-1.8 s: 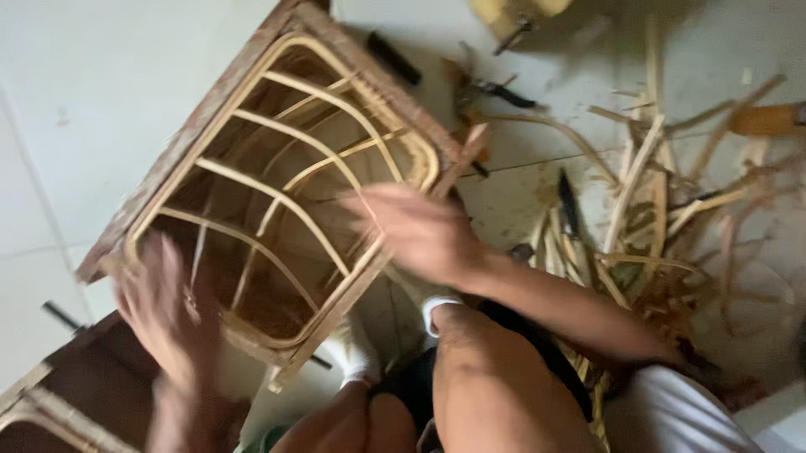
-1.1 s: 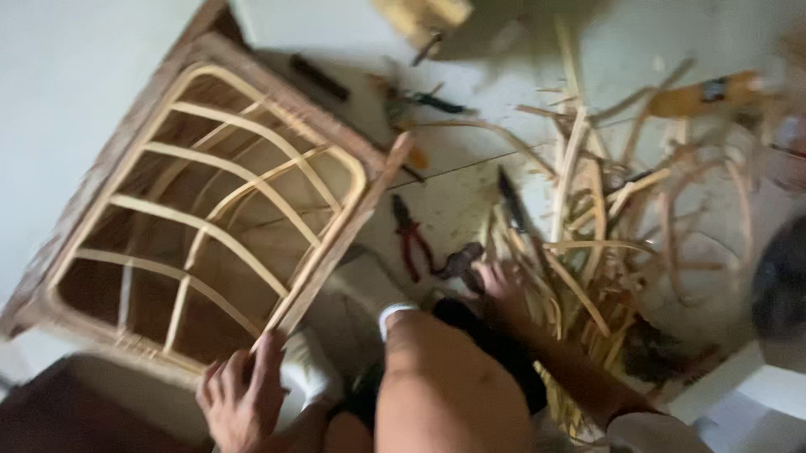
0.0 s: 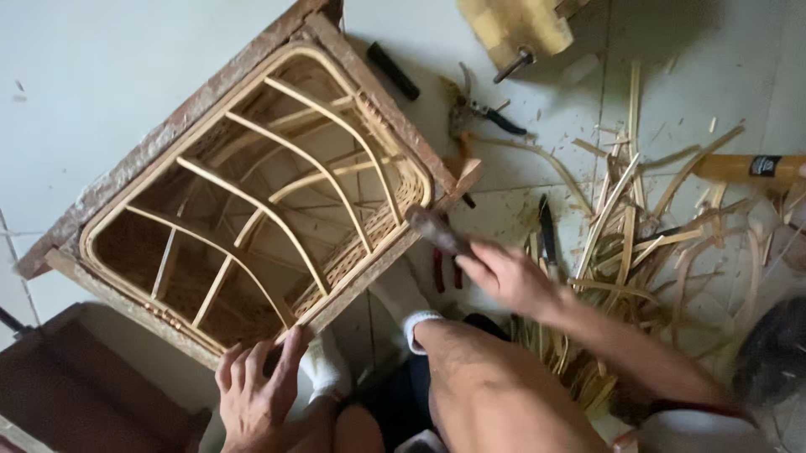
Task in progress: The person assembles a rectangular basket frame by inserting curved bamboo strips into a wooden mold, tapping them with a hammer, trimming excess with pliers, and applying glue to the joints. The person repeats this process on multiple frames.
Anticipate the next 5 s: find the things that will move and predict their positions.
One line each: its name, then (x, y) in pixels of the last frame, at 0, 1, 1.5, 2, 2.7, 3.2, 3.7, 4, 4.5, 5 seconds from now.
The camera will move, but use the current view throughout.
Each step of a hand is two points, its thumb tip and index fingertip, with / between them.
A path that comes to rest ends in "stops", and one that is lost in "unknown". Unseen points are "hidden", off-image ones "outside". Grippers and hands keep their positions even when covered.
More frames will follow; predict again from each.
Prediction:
brown wooden mold with woven basket: (256, 201) (247, 204) (257, 187) (241, 176) (231, 190) (235, 203) (254, 200) (260, 202) (262, 206) (283, 203)
hammer with dark handle: (485, 264) (503, 246) (383, 299) (257, 281) (236, 250) (205, 180) (294, 137) (343, 107) (400, 84) (388, 76)
left hand: (314, 369)/(298, 326) (234, 347)/(216, 327) (192, 328)/(216, 299) (183, 329)/(217, 291) (241, 308)/(211, 289) (131, 304)/(139, 289) (126, 119)/(147, 171) (121, 123)/(145, 187) (112, 222)/(82, 195) (133, 202)/(91, 166)
right hand: (472, 266)/(468, 242) (482, 247)/(478, 229) (365, 320)/(340, 298) (236, 309)/(203, 279) (199, 265)/(176, 230) (172, 193)/(134, 161) (263, 142)/(242, 113) (308, 104)/(310, 105) (365, 67)/(357, 59) (351, 47)/(351, 65)

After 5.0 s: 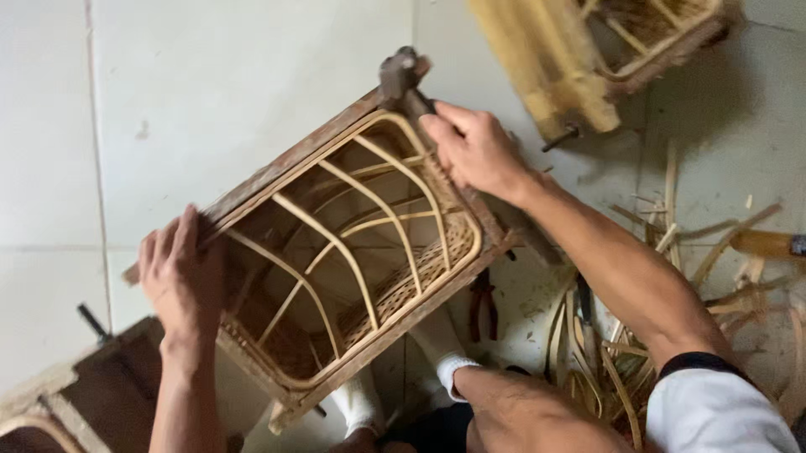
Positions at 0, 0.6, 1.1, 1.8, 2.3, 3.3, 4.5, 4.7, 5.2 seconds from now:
brown wooden mold with woven basket: (343, 249) (336, 236) (330, 232) (331, 233) (341, 230) (335, 233) (274, 196) (265, 199) (236, 187)
hammer with dark handle: (456, 148) (564, 342) (554, 340) (546, 324) stops
red-handled pliers: (482, 299) (482, 299) (482, 299) (497, 289) (470, 270) (295, 230) (427, 80) (419, 96) (422, 192)
left hand: (214, 238)/(188, 205) (232, 267)/(203, 248) (209, 204)/(217, 210) (194, 198)/(220, 203) (207, 193)/(228, 199) (212, 194)/(226, 208) (152, 247)/(57, 222) (262, 303)/(205, 287) (203, 273)/(178, 257)
right hand: (428, 124)/(423, 137) (543, 321)/(543, 304) (531, 320)/(544, 303) (486, 296)/(508, 285) (494, 320)/(466, 279) (326, 259)/(324, 255) (427, 117)/(434, 93) (413, 128)/(421, 101) (413, 218)/(422, 203)

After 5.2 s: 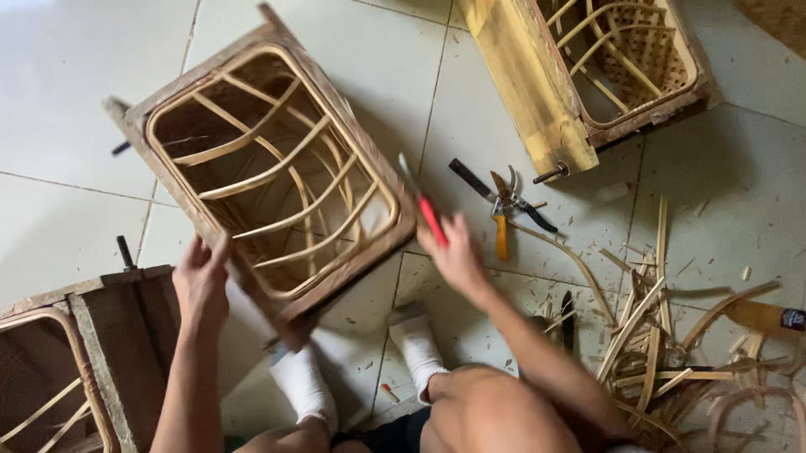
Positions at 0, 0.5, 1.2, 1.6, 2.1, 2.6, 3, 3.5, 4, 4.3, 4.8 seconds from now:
brown wooden mold with woven basket: (273, 176) (288, 190) (296, 192) (287, 188) (289, 196) (292, 195) (293, 195) (288, 190) (299, 195) stops
hammer with dark handle: (535, 333) (535, 333) (535, 333) (535, 333) (535, 333) (535, 333) (535, 333) (535, 333) (535, 333) (535, 333) (512, 353)
red-handled pliers: (424, 205) (469, 283) (463, 317) stops
knife with pale wooden handle: (568, 337) (568, 337) (568, 337) (579, 370) (447, 243) (416, 208) (388, 191) (427, 206) (525, 320) (538, 314) (514, 302)
left hand: (229, 241)/(212, 226) (247, 293)/(244, 277) (286, 335)/(275, 307) (288, 334)/(278, 317) (313, 337)/(303, 319) (317, 336)/(309, 316) (321, 336)/(312, 314) (306, 334)/(290, 304) (234, 246)/(231, 230) (249, 286)/(244, 267) (256, 296)/(249, 273)
right hand: (414, 229)/(425, 220) (460, 309)/(467, 298) (537, 358)/(544, 350) (565, 355)/(577, 345) (445, 232)/(441, 221) (406, 187)/(418, 200) (407, 182)/(407, 183) (468, 197)/(467, 182) (524, 315)/(542, 284) (530, 303)/(550, 275) (497, 334)/(512, 331)

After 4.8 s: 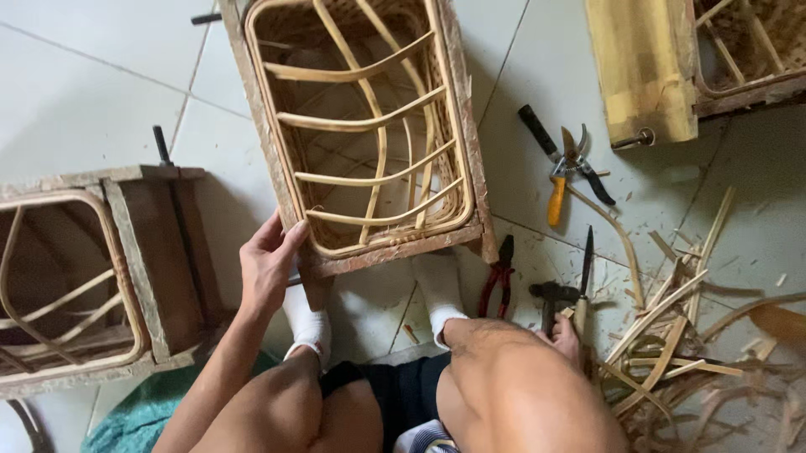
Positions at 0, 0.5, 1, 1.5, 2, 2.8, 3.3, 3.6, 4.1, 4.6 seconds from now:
brown wooden mold with woven basket: (359, 120) (368, 114) (369, 122) (375, 125) (366, 117) (361, 133) (366, 138) (363, 136) (349, 137) (341, 121)
hammer with dark handle: (549, 327) (451, 227) (304, 146) (336, 223) (381, 280) (414, 35) outside (475, 10) (485, 34) (538, 289)
left hand: (301, 227)/(292, 201) (310, 226)/(301, 202) (311, 224)/(300, 200) (346, 275)/(298, 215) (332, 304)/(319, 260) (338, 287)/(366, 255) (338, 290)/(363, 255) (332, 292)/(367, 259) (327, 296)/(357, 261) (328, 290)/(353, 260)
right hand: (527, 305)/(541, 304) (451, 231)/(441, 203) (297, 148)/(296, 132) (324, 229)/(313, 194) (356, 294)/(341, 256) (381, 24)/(385, 47) outside/(337, 15) outside/(441, 1) outside/(444, 10) (503, 282)/(499, 261)

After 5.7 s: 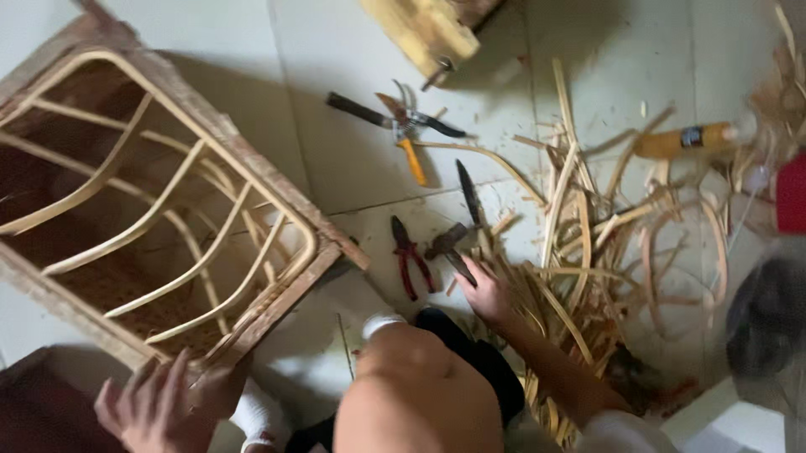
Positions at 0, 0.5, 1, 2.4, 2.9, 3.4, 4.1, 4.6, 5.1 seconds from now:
brown wooden mold with woven basket: (145, 208) (161, 214) (173, 216) (157, 224) (174, 223) (166, 223) (175, 220) (181, 218) (176, 213)
hammer with dark handle: (481, 284) (439, 240) stops
red-handled pliers: (408, 257) (393, 241) (325, 165) (33, 168) (79, 141) (77, 145) (147, 97) (142, 84) (65, 205)
left hand: (211, 353)/(169, 340) (267, 352)/(242, 332) (1, 185)/outside outside (6, 230)/outside (2, 229)/outside (52, 254)/(30, 231) (51, 251)/(34, 227) (66, 250)/(39, 226)
right hand: (454, 269)/(461, 248) (395, 270)/(407, 219) (370, 185)/(361, 180) (125, 199)/(142, 196) (135, 169)/(154, 170) (139, 176)/(151, 173) (184, 126)/(193, 126) (180, 113)/(192, 120) (116, 196)/(116, 183)

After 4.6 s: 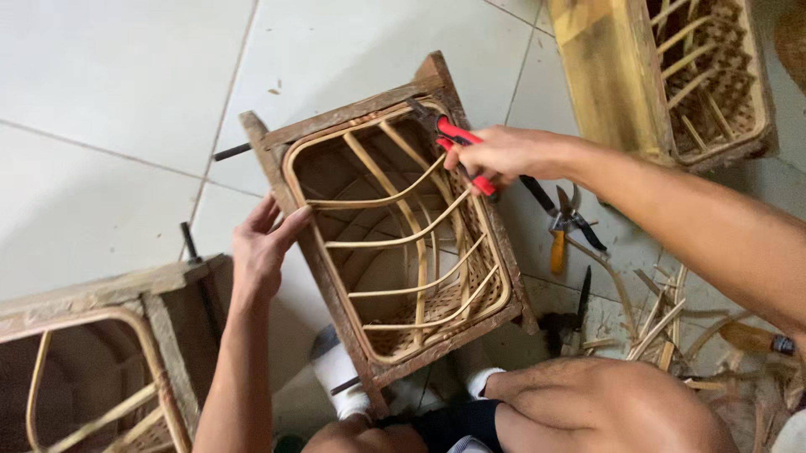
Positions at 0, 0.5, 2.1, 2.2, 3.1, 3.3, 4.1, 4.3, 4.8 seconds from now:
brown wooden mold with woven basket: (393, 233) (395, 228) hidden (294, 235) (397, 228) (398, 227) (397, 232) stops
red-handled pliers: (453, 141) (350, 192) (513, 345) stops
small white glue bottle with red cap: hidden hidden hidden hidden (385, 124) (375, 117) (362, 112) (389, 108) (415, 103)
right hand: (467, 172)/(453, 172) (394, 208)/(381, 191) (677, 220)/(670, 237) (665, 212)/(659, 226) (394, 145)/(388, 107) (385, 134)/(375, 97) (378, 114)/(369, 91) (396, 117)/(390, 87) (423, 114)/(416, 85)

